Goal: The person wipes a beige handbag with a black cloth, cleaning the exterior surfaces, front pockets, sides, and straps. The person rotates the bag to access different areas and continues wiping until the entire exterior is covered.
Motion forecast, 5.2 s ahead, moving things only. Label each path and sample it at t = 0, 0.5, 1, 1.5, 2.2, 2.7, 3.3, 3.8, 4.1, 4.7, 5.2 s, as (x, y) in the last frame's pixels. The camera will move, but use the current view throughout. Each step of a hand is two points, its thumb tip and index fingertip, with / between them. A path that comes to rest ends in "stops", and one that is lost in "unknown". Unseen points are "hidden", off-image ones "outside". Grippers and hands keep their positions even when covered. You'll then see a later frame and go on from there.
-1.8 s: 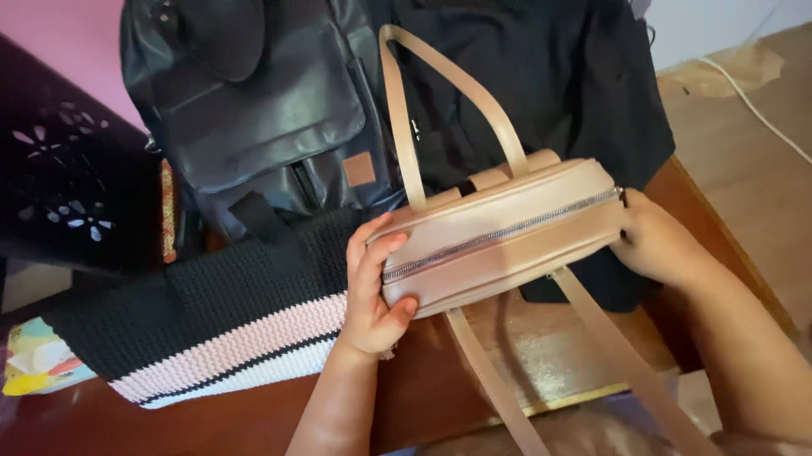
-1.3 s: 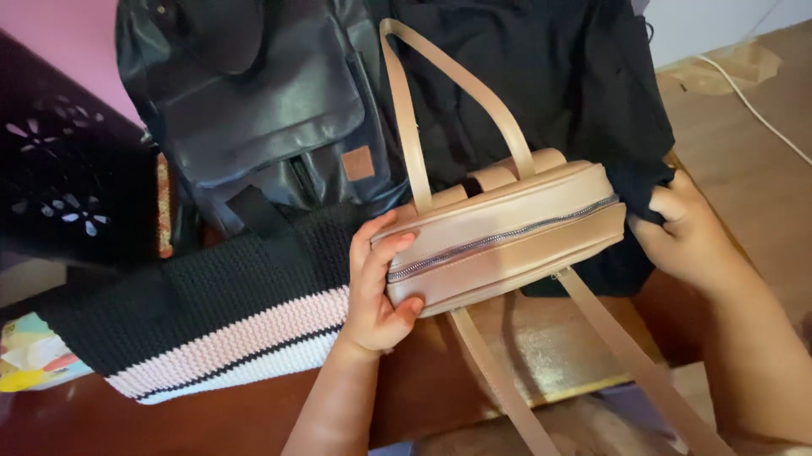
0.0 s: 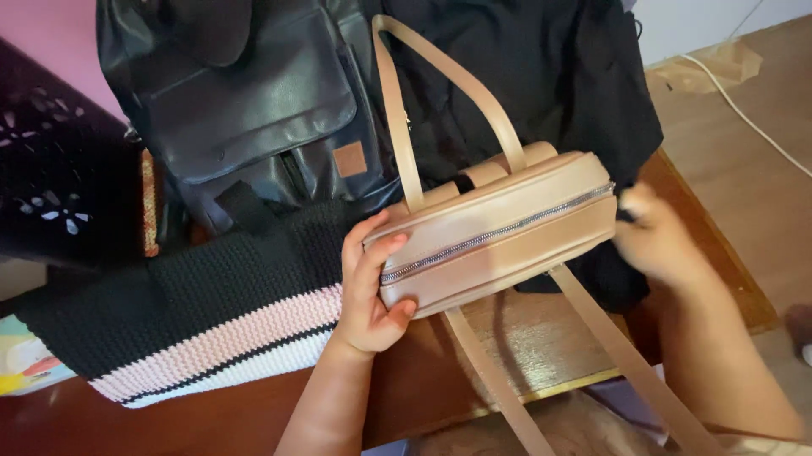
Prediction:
beige handbag: (492, 233) (491, 235) (490, 232) (491, 230) (464, 238) (474, 226) (479, 241) (503, 277) (502, 287) stops
black cloth: (622, 241) (625, 205) (630, 207) (670, 201) (595, 173) (454, 223) (609, 215) (632, 235) (570, 244) (625, 203) (571, 169)
left hand: (412, 299)/(402, 238) (410, 300)/(401, 239) (406, 298)/(398, 235) (405, 294)/(396, 234) (405, 300)/(348, 225) (411, 314)/(313, 228) (413, 313)/(373, 225) (417, 336)/(421, 301) (428, 353)/(442, 335) stops
right hand: (618, 218)/(603, 204) (621, 211)/(604, 195) (621, 222)/(616, 185) (643, 225)/(644, 230) (609, 198)/(606, 172) (403, 302)/(395, 300) (634, 246)/(623, 244) (664, 255)/(663, 254) (593, 237)/(607, 247) (645, 192)/(628, 191) (595, 185)/(575, 188)

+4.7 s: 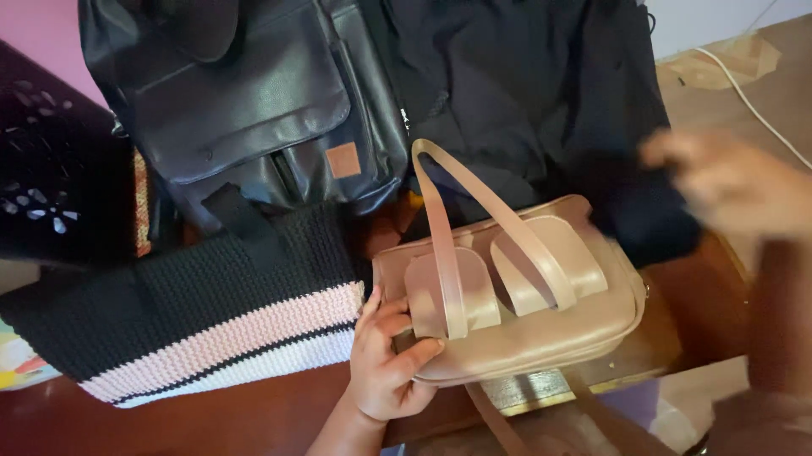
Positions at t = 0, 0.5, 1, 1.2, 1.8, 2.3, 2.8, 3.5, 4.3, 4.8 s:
beige handbag: (507, 294) (512, 295) (515, 296) (517, 307) (512, 301) (509, 291) (517, 295) (511, 291) (505, 289) (513, 290)
black cloth: (641, 209) (584, 171) (589, 214) (517, 218) (500, 216) (631, 276) (581, 177) (622, 289) (618, 308) (593, 183)
left hand: (431, 368)/(439, 344) (430, 366)/(441, 345) (434, 363)/(444, 343) (435, 373)/(447, 347) (430, 367)/(444, 342) (433, 361)/(442, 333) (438, 364)/(445, 335) (453, 364)/(442, 331) (451, 358)/(410, 306) (449, 352)/(415, 300)
right hand: (663, 198)/(645, 196) (608, 188)/(587, 191) (615, 216)/(597, 229) (538, 213)/(517, 221) (514, 223)/(497, 214) (678, 301)/(648, 312) (611, 202)/(588, 203) (571, 364)/(549, 359) (639, 321)/(606, 318) (611, 188)/(580, 186)

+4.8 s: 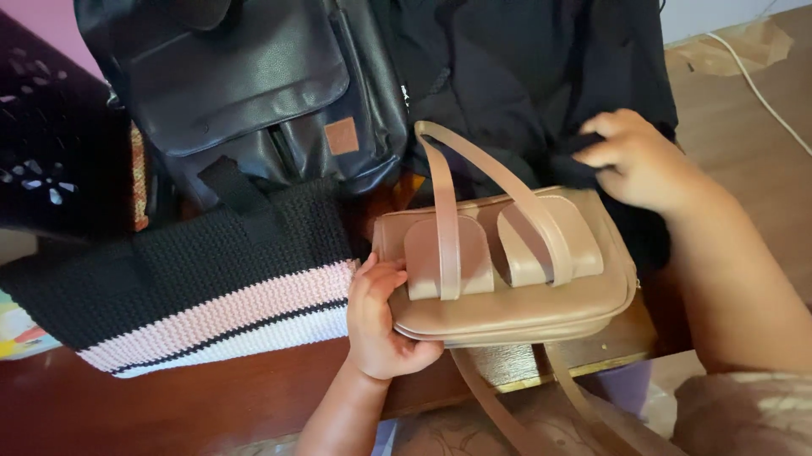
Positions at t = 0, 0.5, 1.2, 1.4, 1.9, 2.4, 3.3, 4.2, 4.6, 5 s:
beige handbag: (502, 269) (500, 271) (495, 276) (502, 274) (499, 275) (492, 191) (476, 143) (472, 147) (474, 158) (468, 151)
black cloth: (590, 167) (553, 234) (483, 234) (471, 160) (469, 184) (509, 187) (596, 193) (534, 184) (527, 211) (538, 233)
left hand: (438, 328)/(406, 276) (436, 330)/(406, 276) (443, 335)/(414, 280) (442, 334)/(414, 281) (445, 329)/(414, 275) (398, 197)/(375, 167) (358, 179)/(347, 158) (505, 113)/(514, 159) (505, 116)/(497, 154) (517, 141)/(505, 153)
right hand: (608, 172)/(577, 170) (576, 235)/(554, 244) (511, 241)/(500, 242) (507, 183)/(480, 177) (496, 204)/(493, 201) unknown

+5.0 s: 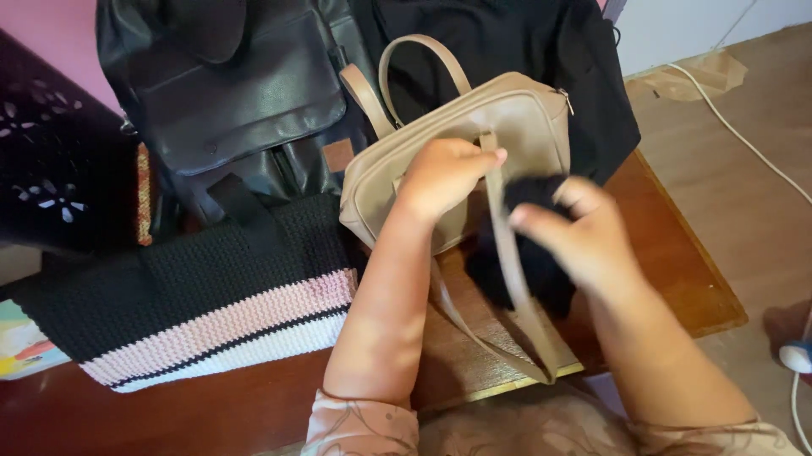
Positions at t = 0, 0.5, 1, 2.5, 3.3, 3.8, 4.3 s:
black cloth: (523, 241) (494, 208) (498, 197) (515, 193) (501, 235) (509, 235) (510, 225)
left hand: (501, 157)/(490, 168) (484, 133)/(482, 136) (488, 149)/(491, 143) (465, 138)/(498, 126) (435, 121)/(491, 106) (475, 135)/(522, 124) (451, 131)/(504, 115)
right hand: (505, 223)/(520, 213) (476, 202)/(488, 183) (479, 176)/(493, 153) (501, 169)/(519, 164) (485, 245)/(481, 221) (488, 250)/(494, 231) (487, 232)/(505, 226)

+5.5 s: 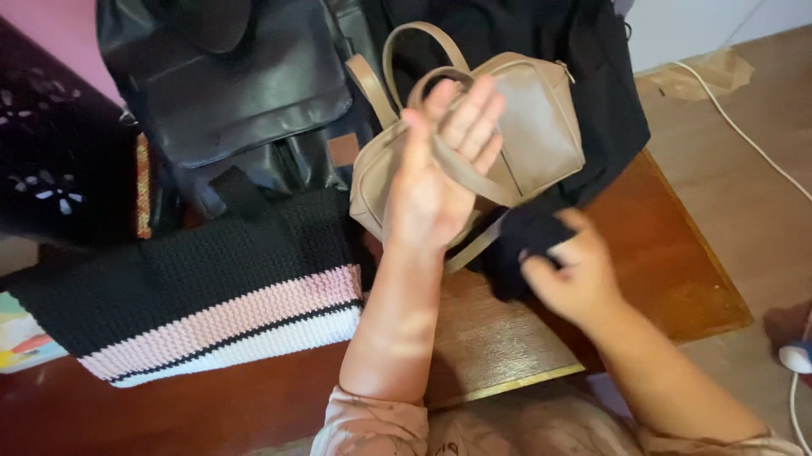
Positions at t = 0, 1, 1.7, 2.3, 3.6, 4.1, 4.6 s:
beige handbag: (467, 147) (474, 153) (464, 153) (480, 147) (488, 149) (494, 151) (478, 148)
black cloth: (527, 243) (521, 245) (555, 219) (436, 174) (444, 208) (408, 182) (448, 194)
left hand: (414, 120)/(462, 90) (474, 133)/(512, 116) (533, 248)/(530, 216) (364, 180)/(353, 172) (299, 138)/(395, 90) (328, 136)/(422, 96) (322, 144)/(419, 101)
right hand: (518, 265)/(519, 257) (482, 261)/(493, 239) (566, 178)/(571, 198) (420, 206)/(438, 191) (456, 220)/(456, 218) (409, 201)/(400, 167) (443, 216)/(437, 197)

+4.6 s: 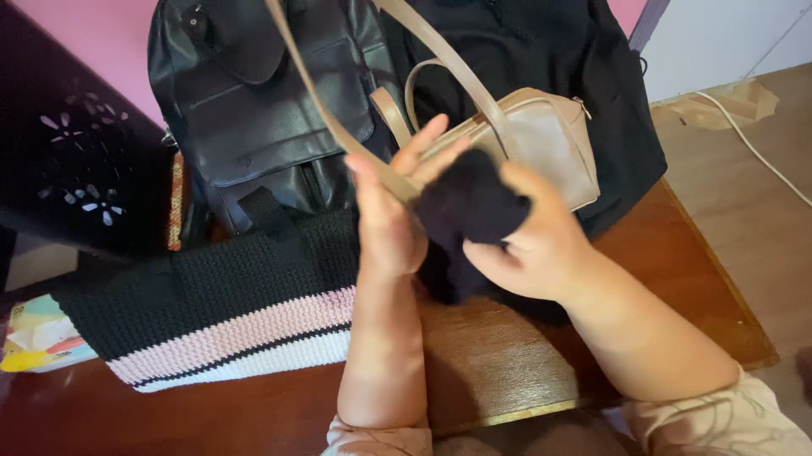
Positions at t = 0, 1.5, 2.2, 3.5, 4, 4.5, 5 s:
beige handbag: (497, 172) (513, 166) (497, 189) (492, 183) (500, 182) (486, 187) (486, 187)
black cloth: (467, 215) (462, 246) (472, 177) (474, 196) (472, 178) (512, 177) (523, 193)
left hand: (349, 166)/(442, 126) (379, 146)/(395, 105) (445, 202)/(458, 185) (406, 190)/(412, 191) (407, 196)/(430, 186) (356, 155)/(302, 131) (498, 202)/(490, 183)
right hand: (462, 237)/(457, 218) (459, 246)/(461, 230) (431, 123)/(419, 91) (462, 137)/(451, 117) (473, 159)/(478, 101) (544, 185)/(546, 159) (549, 172)/(548, 132)

